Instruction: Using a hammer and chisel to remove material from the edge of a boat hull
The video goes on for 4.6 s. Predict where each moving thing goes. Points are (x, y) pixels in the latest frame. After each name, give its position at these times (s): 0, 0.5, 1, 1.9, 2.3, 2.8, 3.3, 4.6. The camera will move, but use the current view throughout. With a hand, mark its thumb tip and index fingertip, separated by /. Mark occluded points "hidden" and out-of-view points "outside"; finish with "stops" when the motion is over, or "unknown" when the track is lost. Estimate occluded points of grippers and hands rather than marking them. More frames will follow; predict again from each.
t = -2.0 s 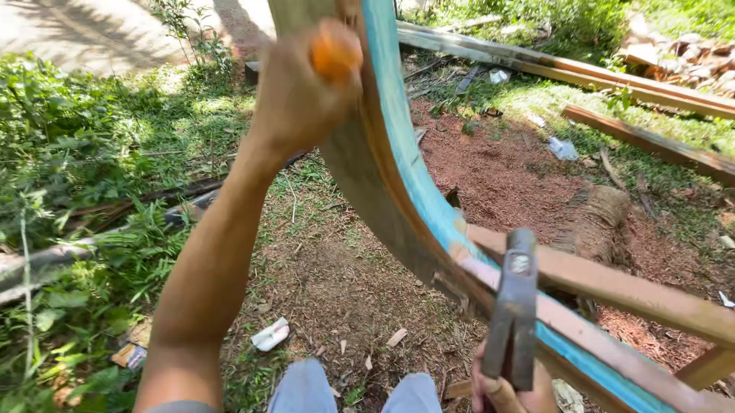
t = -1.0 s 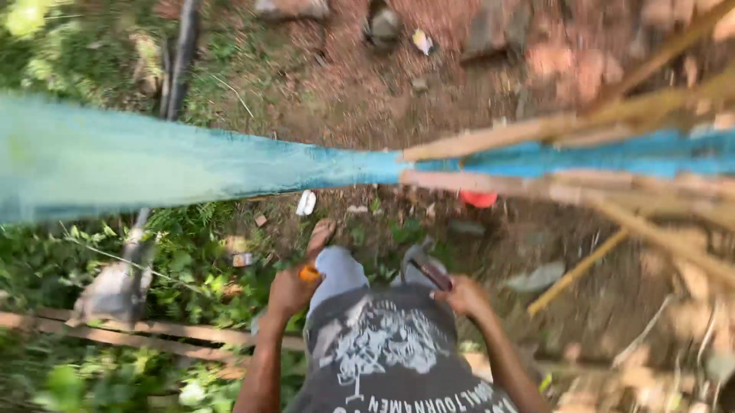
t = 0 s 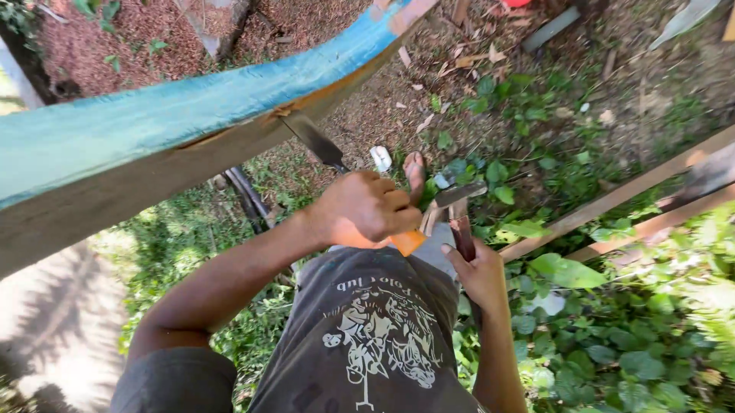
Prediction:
orange-handled chisel: (354, 184) (357, 171) (369, 165) (416, 143) (380, 144) (384, 80) (421, 33) (440, 49)
claw hammer with dark red handle: (462, 235) (418, 246) (460, 253) (473, 230) (489, 212) (509, 158) (522, 82) (546, 71)
left hand: (410, 226)/(400, 217) (420, 212)/(404, 202) (424, 203)/(410, 195) (456, 175)/(472, 163) (455, 160)/(430, 138) (455, 55)/(443, 59) outside/(468, 9) (504, 19)/(496, 28)
right hand: (445, 248)/(460, 262) (445, 251)/(433, 263) (464, 270)/(451, 275) (481, 225)/(458, 239) (470, 205)/(476, 207) (500, 120)/(488, 135) (486, 97)/(502, 93) (510, 103)/(523, 102)

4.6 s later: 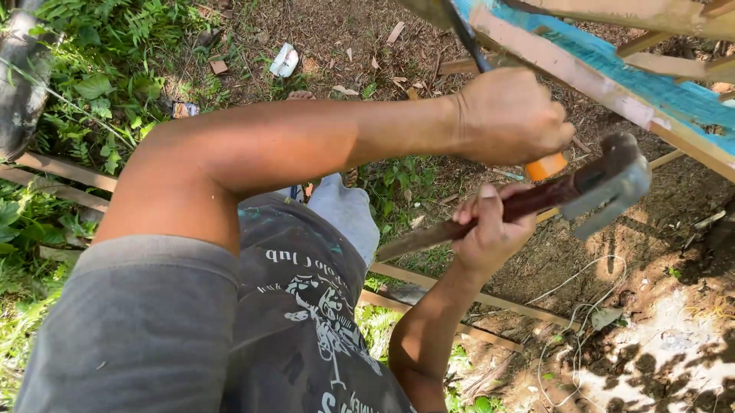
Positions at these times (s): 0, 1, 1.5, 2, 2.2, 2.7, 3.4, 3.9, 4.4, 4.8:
orange-handled chisel: (498, 87) (530, 57) (516, 70) (532, 55) (425, 119) (394, 79) (386, 72) (395, 72) (374, 70) (372, 69)
claw hammer with dark red handle: (534, 201) (515, 171) (557, 221) (513, 174) (506, 216) (419, 266) (343, 292) (345, 213) (342, 210) (327, 262)
left hand: (548, 135)/(539, 133) (561, 62)/(567, 72) (551, 90)/(550, 92) (558, 69)/(561, 71) (477, 172)/(479, 162) (409, 171)/(395, 155) (398, 158)/(386, 150) (408, 165)/(392, 144) (383, 162)/(367, 145) (375, 172)/(352, 149)
right hand: (489, 187)/(497, 197) (474, 161)/(474, 168) (518, 204)/(522, 215) (474, 162)/(481, 173) (473, 202)/(471, 216) (407, 284)/(389, 248) (326, 314)/(332, 250) (315, 199)/(311, 185) (319, 194)/(304, 194) (310, 282)/(308, 222)

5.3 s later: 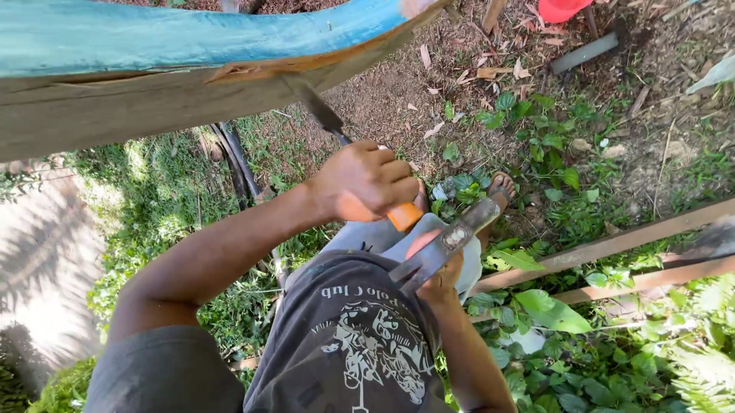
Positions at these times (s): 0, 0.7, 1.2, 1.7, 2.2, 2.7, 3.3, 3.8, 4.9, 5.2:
orange-handled chisel: (350, 147) (386, 204) (243, 234) (44, 326) outside outside (334, 122) (353, 191) outside outside
claw hammer with dark red handle: (442, 248) (491, 255) (590, 302) (632, 166) outside outside outside outside outside outside
left hand: (415, 196)/(396, 192) (406, 233)/(405, 220) (268, 239)/(246, 240) (73, 344)/(110, 335) unknown
right hand: (434, 260)/(417, 252) (530, 223)/(500, 238) (578, 276)/(585, 285) (622, 149)/(593, 137) outside outside/(714, 39) outside outside outside outside

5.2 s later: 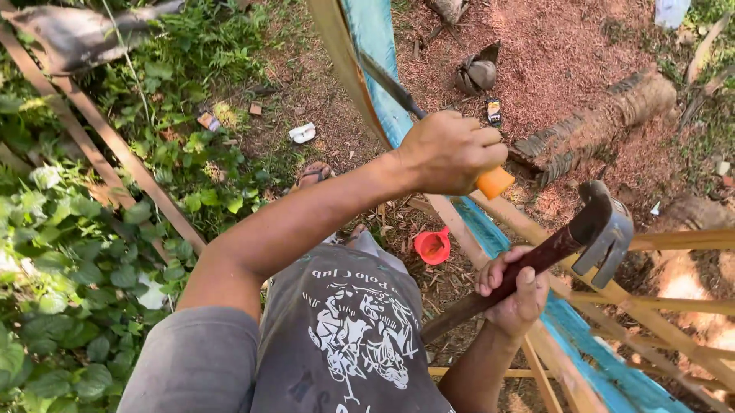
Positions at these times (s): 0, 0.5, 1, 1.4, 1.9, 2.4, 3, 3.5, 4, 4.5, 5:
orange-handled chisel: (432, 124) (432, 118) (431, 116) (430, 120) (426, 116) (409, 130) (433, 105) (434, 100) (428, 102) (433, 102) (434, 105)
claw hammer with dark red handle: (535, 264) (537, 269) (541, 273) (556, 287) (497, 265) (476, 263) (493, 254) (494, 254) (495, 256) (543, 265) (525, 275)
left hand: (479, 165)/(483, 159) (485, 155)/(489, 148) (485, 150)/(482, 148) (482, 153)/(480, 152) (474, 151)/(471, 149) (465, 167)/(447, 165) (492, 134)/(487, 139) (497, 127)/(491, 131) (496, 130)/(485, 134) (497, 130)/(489, 132) (502, 137)/(492, 138)
right hand: (531, 269)/(508, 259) (537, 275)/(513, 265) (552, 288)/(511, 271) (555, 306)/(520, 267) (492, 309)/(461, 244) (480, 264)/(456, 261) (492, 263)/(477, 250) (494, 260)/(472, 256) (493, 268)/(471, 256) (534, 284)/(500, 264) (533, 298)/(505, 251)

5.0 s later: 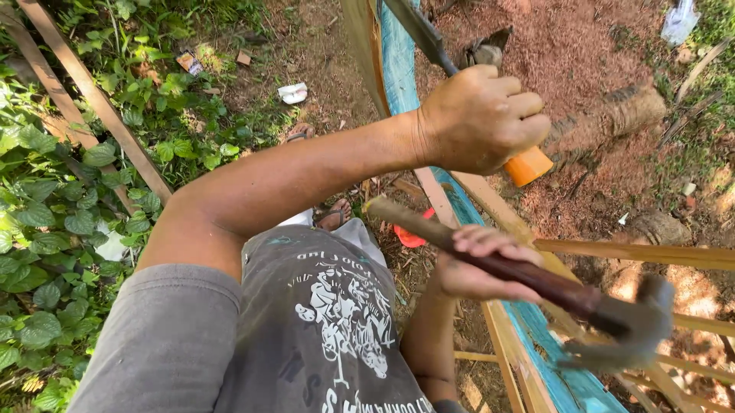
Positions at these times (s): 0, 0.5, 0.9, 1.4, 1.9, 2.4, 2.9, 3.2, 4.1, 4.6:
orange-handled chisel: (462, 83) (462, 82) (470, 83) (463, 84) (456, 76) (453, 121) (469, 69) (461, 71) (426, 76) (431, 68)
claw hammer with dark red handle: (528, 279) (525, 246) (579, 317) (562, 332) (522, 280) (459, 240) (478, 240) (491, 250) (494, 245) (506, 241)
left hand: (530, 130)/(519, 130) (530, 126)/(520, 129) (533, 122)/(523, 125) (527, 126)/(520, 131) (521, 114)/(509, 123) (516, 195)/(498, 188) (543, 121)/(528, 123) (537, 118)/(519, 127) (479, 141)/(466, 141) (511, 137)/(458, 140)
right hand: (533, 303)/(510, 251) (504, 262)/(481, 236) (568, 337)/(537, 291) outside/(592, 336) (525, 301)/(506, 252) (475, 238)/(442, 236) (485, 250)/(457, 240) (493, 261)/(471, 247) (490, 257)/(456, 238) (509, 250)/(479, 239)

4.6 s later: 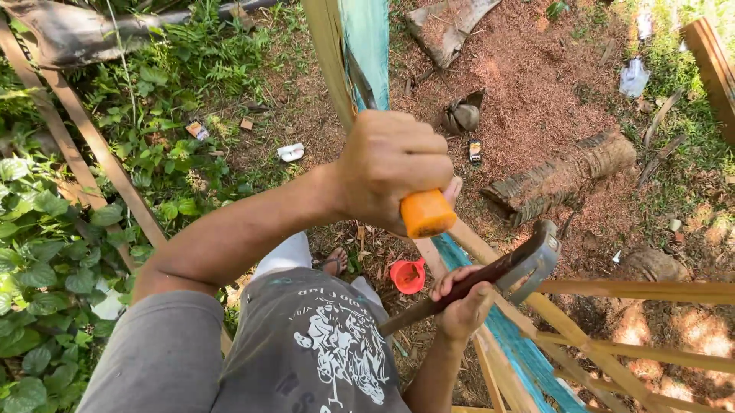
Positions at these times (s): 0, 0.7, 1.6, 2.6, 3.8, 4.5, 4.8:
orange-handled chisel: (390, 143) (428, 182) (442, 112) (437, 115) (433, 94) (458, 87) (442, 82)
claw hammer with dark red handle: (482, 279) (504, 248) (495, 292) (488, 247) (460, 288) (466, 285) (471, 296)
left hand: (455, 192)/(417, 195) (502, 239)/(471, 236) (521, 146)/(508, 150) (519, 156)/(495, 155) (534, 104)/(504, 130) (577, 124)/(536, 135) (551, 118)/(512, 134)
right hand: (484, 288)/(459, 278) (498, 261)/(470, 256) (514, 292)/(480, 288) (480, 256)/(461, 247) (465, 283)/(445, 290) (484, 278)/(453, 281) (494, 293)/(464, 290)

